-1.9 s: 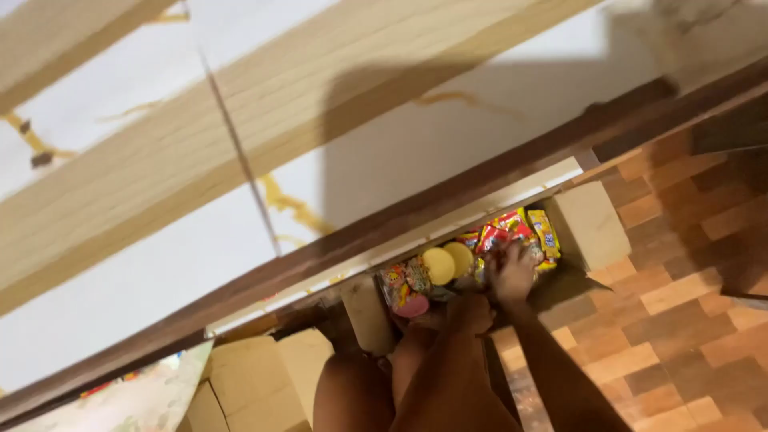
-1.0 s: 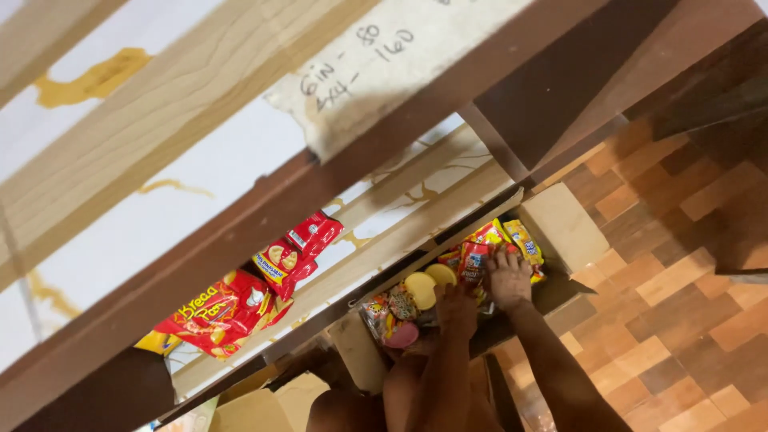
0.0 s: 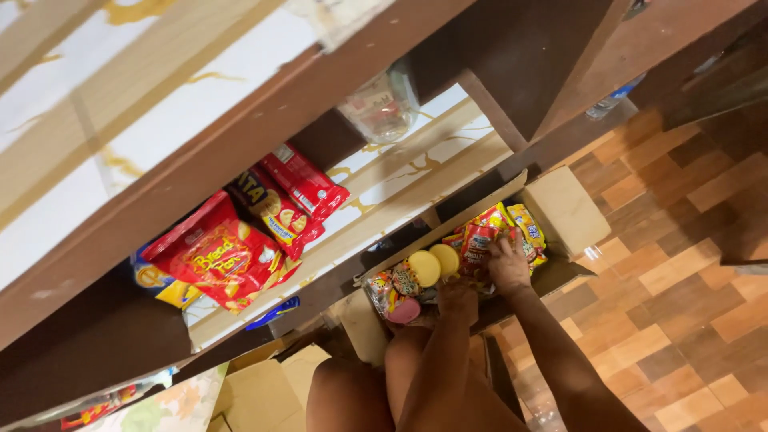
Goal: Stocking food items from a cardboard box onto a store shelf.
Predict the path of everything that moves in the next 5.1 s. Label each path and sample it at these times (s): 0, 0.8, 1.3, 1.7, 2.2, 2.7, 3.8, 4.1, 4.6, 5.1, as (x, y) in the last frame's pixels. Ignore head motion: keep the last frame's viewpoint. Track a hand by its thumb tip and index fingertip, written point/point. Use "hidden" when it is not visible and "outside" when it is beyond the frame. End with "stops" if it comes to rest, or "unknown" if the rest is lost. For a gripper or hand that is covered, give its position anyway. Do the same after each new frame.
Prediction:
red and yellow Papa banana ketchup pouch: (484, 238) (495, 283) (435, 383) outside (525, 427) (526, 412) outside outside outside (519, 425)
left hand: (471, 305)/(474, 287) (472, 323)/(455, 290) outside/(411, 403) outside outside outside outside outside outside outside
right hand: (493, 262)/(493, 254) (524, 258)/(511, 252) (471, 397)/(453, 374) outside/(488, 424) outside outside/(524, 409) outside/(525, 419) outside/(528, 416) outside/(581, 407) outside/(544, 418)

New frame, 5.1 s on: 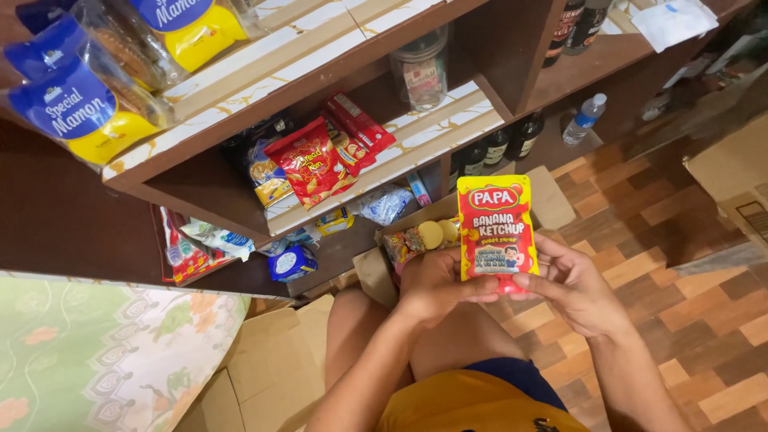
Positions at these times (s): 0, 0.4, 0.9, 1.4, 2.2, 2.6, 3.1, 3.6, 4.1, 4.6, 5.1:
red and yellow Papa banana ketchup pouch: (496, 233) (509, 236) (522, 254) (512, 256) (393, 46) outside outside outside outside outside outside
left hand: (493, 283)/(499, 258) (503, 293)/(506, 263) (497, 262)/(499, 245) (487, 253)/(484, 227) (402, 111)/(387, 75) (347, 16)/outside outside outside outside outside outside
right hand: (520, 274)/(510, 234) (529, 262)/(521, 233) (559, 247)/(543, 244) (544, 248)/(527, 241) (419, 107)/(411, 57) (365, 1)/outside outside outside outside outside outside

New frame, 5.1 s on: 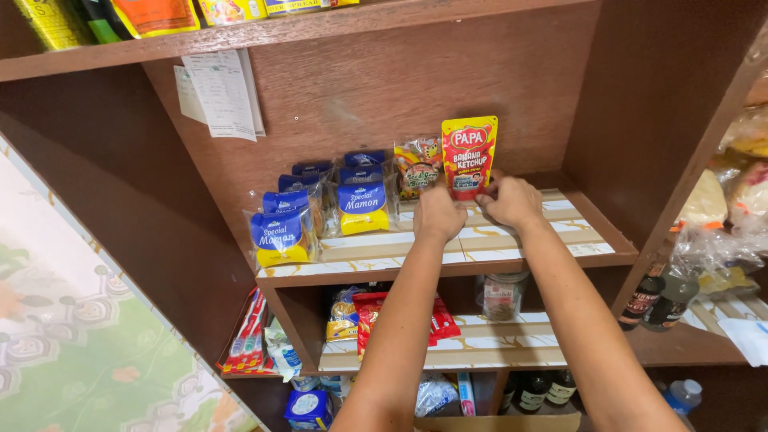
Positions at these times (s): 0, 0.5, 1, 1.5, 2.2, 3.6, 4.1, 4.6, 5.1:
left hand: (460, 205)/(446, 184) (468, 205)/(445, 175) (525, 327)/(526, 310) (520, 429)/(523, 409) outside outside outside outside outside
right hand: (478, 198)/(487, 184) (478, 200)/(490, 179) (548, 309)/(564, 294) outside outside outside outside outside outside

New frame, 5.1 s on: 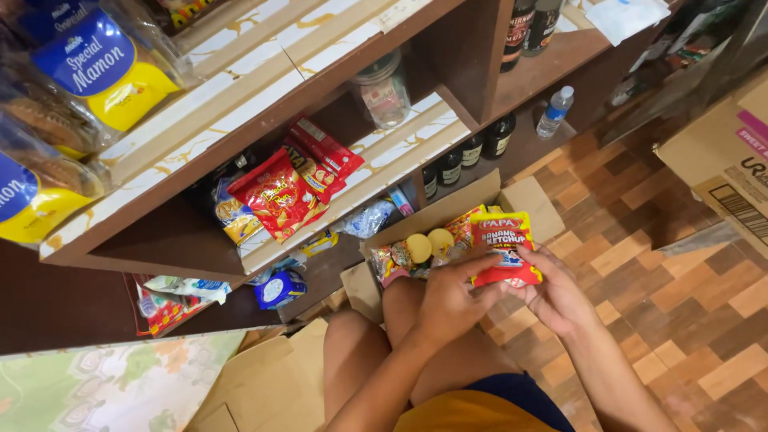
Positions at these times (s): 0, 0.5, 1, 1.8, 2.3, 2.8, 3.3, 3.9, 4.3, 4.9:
red and yellow Papa banana ketchup pouch: (503, 246) (519, 240) (515, 250) (506, 233) (506, 264) (514, 283) (513, 295) (492, 245) (492, 257) (519, 251)
left hand: (505, 288)/(494, 248) (479, 288)/(477, 238) (504, 295)/(493, 271) (499, 252)/(493, 256) (468, 231)/(469, 221) (487, 248)/(489, 252) (483, 248)/(488, 262) (482, 235)/(487, 246) (496, 243)/(502, 245) (491, 258)/(491, 258)
right hand: (527, 249)/(516, 245) (529, 266)/(535, 233) (549, 247)/(528, 235) (532, 261)/(517, 236) (543, 243)/(516, 232) (556, 241)/(529, 242) (552, 252)/(522, 257) (495, 296)/(490, 246) (504, 267)/(498, 239) (561, 233)/(524, 225)

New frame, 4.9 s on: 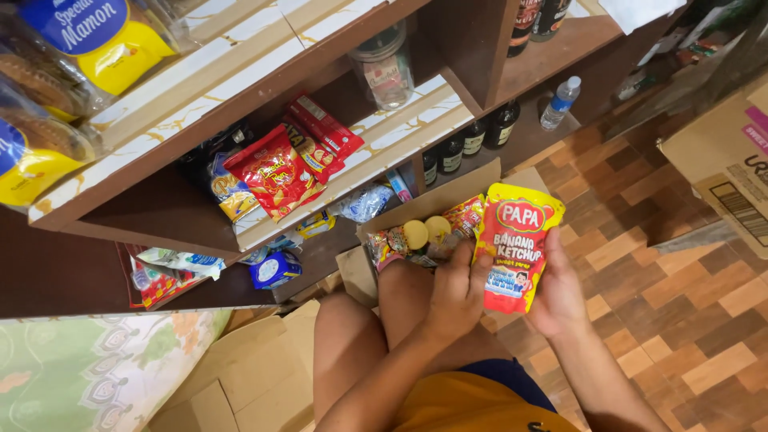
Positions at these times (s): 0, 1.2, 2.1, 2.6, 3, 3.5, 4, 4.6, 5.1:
red and yellow Papa banana ketchup pouch: (515, 247) (487, 244) (486, 237) (482, 251) (487, 233) (504, 234) (494, 245) (488, 283) (491, 280)
left hand: (485, 253)/(486, 253) (497, 279)/(495, 250) (483, 269)/(492, 255) (469, 278)/(485, 261) (478, 277)/(484, 253) (474, 262)/(471, 252) (458, 232)/(464, 238) (466, 246)/(468, 264) (467, 251)/(465, 268)
right hand: (558, 230)/(522, 220) (514, 245)/(494, 243) (503, 263)/(497, 241) (502, 266)/(494, 254) (509, 268)/(504, 233) (531, 239)/(514, 220) (531, 246)/(508, 235) (538, 245)/(511, 247) (541, 246)/(517, 249)

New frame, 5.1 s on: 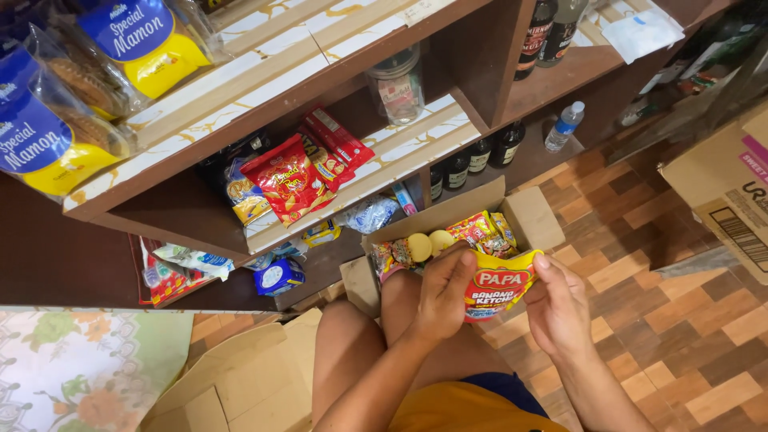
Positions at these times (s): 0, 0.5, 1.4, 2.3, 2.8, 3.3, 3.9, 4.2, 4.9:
red and yellow Papa banana ketchup pouch: (496, 289) (501, 259) (504, 234) outside outside outside outside outside outside
left hand: (474, 260)/(471, 277) (452, 238)/(476, 240) (491, 281)/(485, 250) (362, 79)/(316, 6) (331, 24)/outside outside outside outside outside
right hand: (545, 259)/(522, 261) (531, 259)/(513, 245) (513, 273)/(524, 219) (374, 60)/outside (347, 7)/outside outside outside outside outside

